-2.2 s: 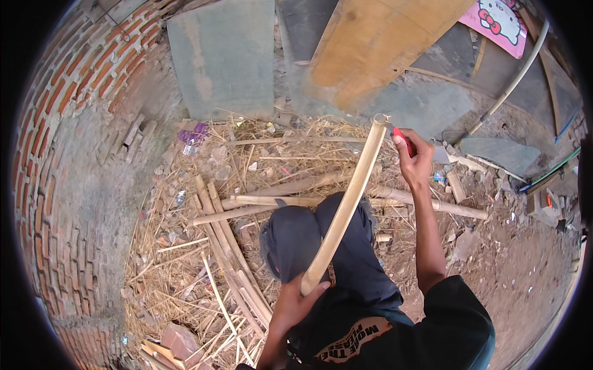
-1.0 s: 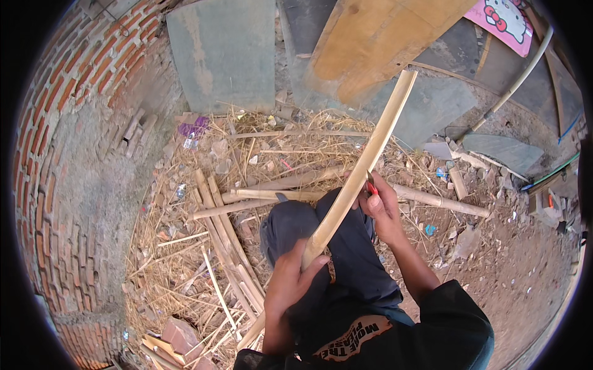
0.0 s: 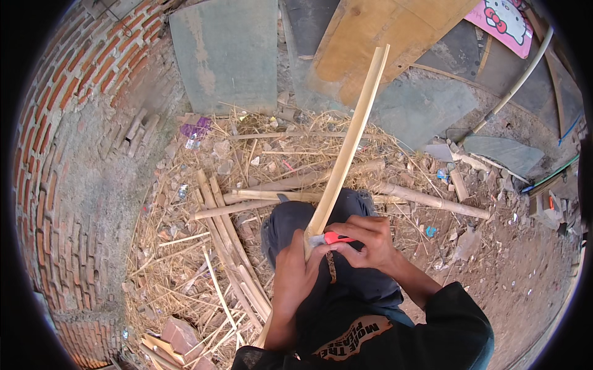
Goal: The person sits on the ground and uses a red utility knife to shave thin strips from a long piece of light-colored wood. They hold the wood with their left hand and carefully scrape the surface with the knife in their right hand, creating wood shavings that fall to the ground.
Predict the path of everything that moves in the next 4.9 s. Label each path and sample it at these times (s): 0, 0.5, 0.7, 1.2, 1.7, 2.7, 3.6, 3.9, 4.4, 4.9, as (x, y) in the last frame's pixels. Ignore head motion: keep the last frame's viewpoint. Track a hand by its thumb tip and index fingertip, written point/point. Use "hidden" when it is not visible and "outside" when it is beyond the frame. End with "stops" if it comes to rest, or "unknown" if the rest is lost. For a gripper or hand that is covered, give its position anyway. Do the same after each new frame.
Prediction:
long split bamboo strip: (329, 199) (330, 201) (345, 217) (341, 222) (349, 232) (329, 202) (323, 204) (321, 204) (332, 220) (311, 232)
red utility knife: (333, 238) (337, 233) (400, 158) (409, 139) (435, 116) (334, 233) (333, 228) (331, 229) (381, 162) (409, 116)
left hand: (328, 242)/(309, 240) (327, 243)/(308, 246) (332, 266)/(314, 268) (320, 270)/(308, 270) (321, 283)/(305, 279) (332, 239)/(308, 240) (320, 242)/(300, 248) (317, 245)/(298, 250) (320, 267)/(304, 273) (301, 275)/(287, 276)
right hand: (330, 245)/(330, 229) (337, 234)/(341, 218) (390, 159)/(397, 153) (401, 138)/(403, 133) (433, 120)/(435, 119) (331, 240)/(332, 225) (329, 235)/(333, 220) (327, 235)/(330, 220) (374, 164)/(379, 155) (407, 119)/(410, 120)

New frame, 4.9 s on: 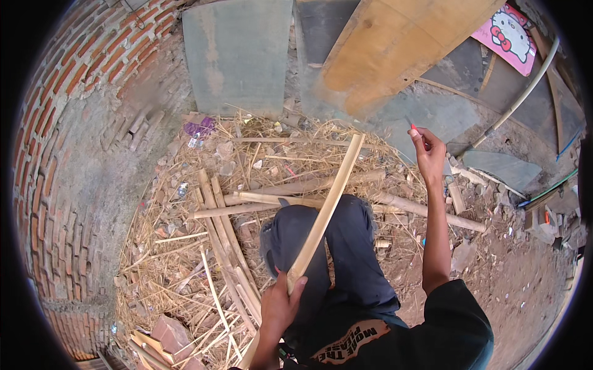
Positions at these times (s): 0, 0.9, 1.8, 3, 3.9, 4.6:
long split bamboo strip: (314, 237) (327, 209) (313, 235) (316, 213) (280, 248) (322, 192)
red utility knife: (413, 129) (334, 233) (385, 175) (330, 228) (403, 136) (363, 149)
left hand: (302, 279)/(288, 279) (327, 242)/(303, 249) (311, 265)/(292, 272) (315, 254)/(294, 262) (280, 294)/(270, 304) (310, 245)/(307, 262)
right hand: (411, 131)/(414, 133) (332, 240)/(334, 228) (376, 179)/(380, 172) (328, 236)/(331, 222) (399, 133)/(405, 130) (344, 160)/(334, 157)

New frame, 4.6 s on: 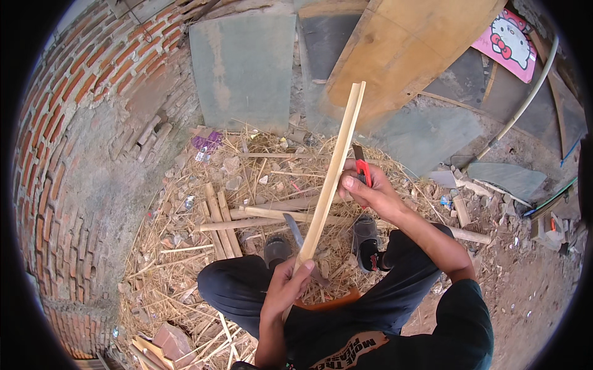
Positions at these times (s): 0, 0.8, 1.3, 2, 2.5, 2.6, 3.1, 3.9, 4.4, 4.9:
long split bamboo strip: (322, 209) (331, 208) (332, 208) (313, 201) (317, 194) (319, 195) (320, 189) (326, 216) (312, 198) (321, 209)
red utility knife: (362, 167) (369, 162) (368, 161) (343, 192) (320, 226) (329, 208) (320, 233) (392, 140) (316, 233) (352, 162)
left hand: (310, 260)/(307, 276) (319, 258)/(320, 259) (305, 251)/(321, 268) (295, 252)/(306, 254) (304, 242)/(306, 243) (306, 247)/(309, 250) (303, 243)/(313, 249) (302, 270)/(305, 279) (304, 247)/(299, 249) (303, 265)/(303, 272)
right hand: (343, 179)/(334, 175) (351, 176)/(346, 175) (351, 174)/(344, 170) (341, 203)/(342, 189) (324, 236)/(325, 216) (329, 221)/(330, 203) (322, 244)/(323, 226) (385, 143)/(388, 139) (319, 242)/(321, 227) (348, 169)/(351, 158)

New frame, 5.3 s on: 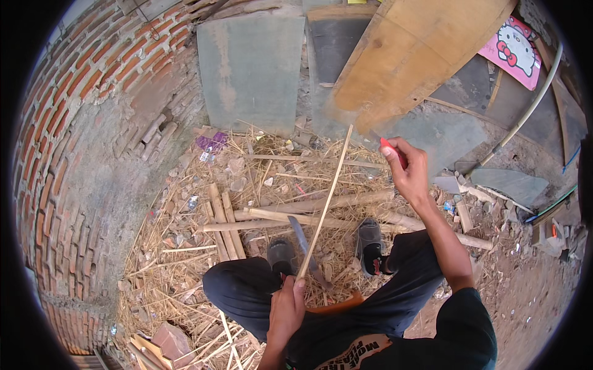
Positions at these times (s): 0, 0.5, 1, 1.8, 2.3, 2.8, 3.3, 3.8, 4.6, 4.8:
long split bamboo strip: (320, 227) (322, 203) (345, 244) (324, 200) (337, 221) (312, 229) (306, 221) (328, 212) (336, 244) (328, 226)
red utility knife: (386, 145) (326, 230) (404, 122) (325, 233) (374, 152) (392, 155) (377, 203) (326, 246) (402, 172) (346, 237)
left hand: (299, 280)/(299, 289) (313, 250)/(307, 251) (317, 291)/(314, 296) (306, 250)/(314, 261) (310, 274)/(315, 285) (291, 277)/(295, 289) (292, 259)/(297, 272) (309, 252)/(317, 262) (308, 289)/(310, 298) (306, 270)/(309, 282)
right hand: (382, 151)/(384, 148) (328, 237)/(329, 224) (401, 125)/(402, 127) (326, 242)/(328, 229) (370, 156)/(374, 149) (391, 158)/(393, 158) (374, 203)/(377, 199) (326, 256)/(327, 239) (397, 174)/(398, 172) (343, 245)/(347, 233)

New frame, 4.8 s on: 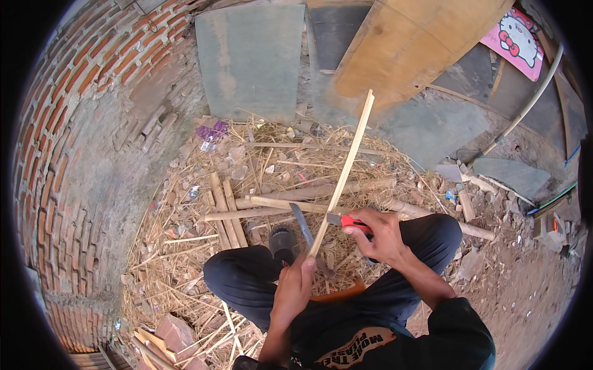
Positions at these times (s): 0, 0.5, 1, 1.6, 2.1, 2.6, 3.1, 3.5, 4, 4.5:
long split bamboo strip: (330, 211) (334, 205) (338, 215) (326, 217) (332, 212) (331, 223) (319, 237) (344, 219) (350, 216) (334, 199)
red utility knife: (348, 222) (337, 233) (368, 183) (344, 223) (339, 229) (371, 176) (406, 141) (386, 156) (394, 155) (360, 203)
left hand: (308, 257)/(311, 269) (315, 251)/(316, 262) (313, 270)/(313, 277) (305, 263)/(305, 272) (312, 257)/(309, 263) (310, 273)/(303, 275) (290, 281)/(302, 296) (308, 249)/(327, 272) (311, 269)/(322, 290) (304, 253)/(320, 275)
right hand: (345, 231)/(349, 218) (335, 240)/(338, 228) (364, 191)/(367, 177) (339, 232)/(344, 220) (336, 238)/(339, 226) (367, 181)/(371, 173) (406, 141)/(399, 145) (373, 156)/(369, 167) (381, 153)/(378, 168) (354, 212)/(357, 200)

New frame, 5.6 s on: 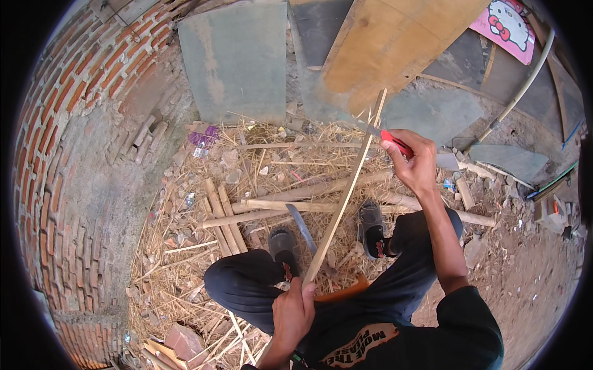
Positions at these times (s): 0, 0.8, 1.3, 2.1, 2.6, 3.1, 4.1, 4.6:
long split bamboo strip: (337, 218) (322, 216) (329, 207) (337, 229) (330, 209) (337, 221) (332, 208) (338, 229)
red utility knife: (389, 138) (369, 188) (340, 230) (421, 117) (340, 229) (374, 167) (340, 226) (387, 145)
left hand: (311, 284)/(304, 288) (308, 274)/(296, 280) (314, 268)/(305, 276) (309, 297)/(302, 303) (311, 271)/(306, 277) (312, 284)/(307, 290) (310, 267)/(313, 278) (309, 290)/(310, 295)
right hand: (385, 142)/(388, 133) (363, 198)/(367, 182) (341, 238)/(342, 221) (415, 118)/(416, 118) (341, 238)/(341, 222) (368, 176)/(372, 163) (341, 236)/(342, 221) (382, 150)/(386, 143)

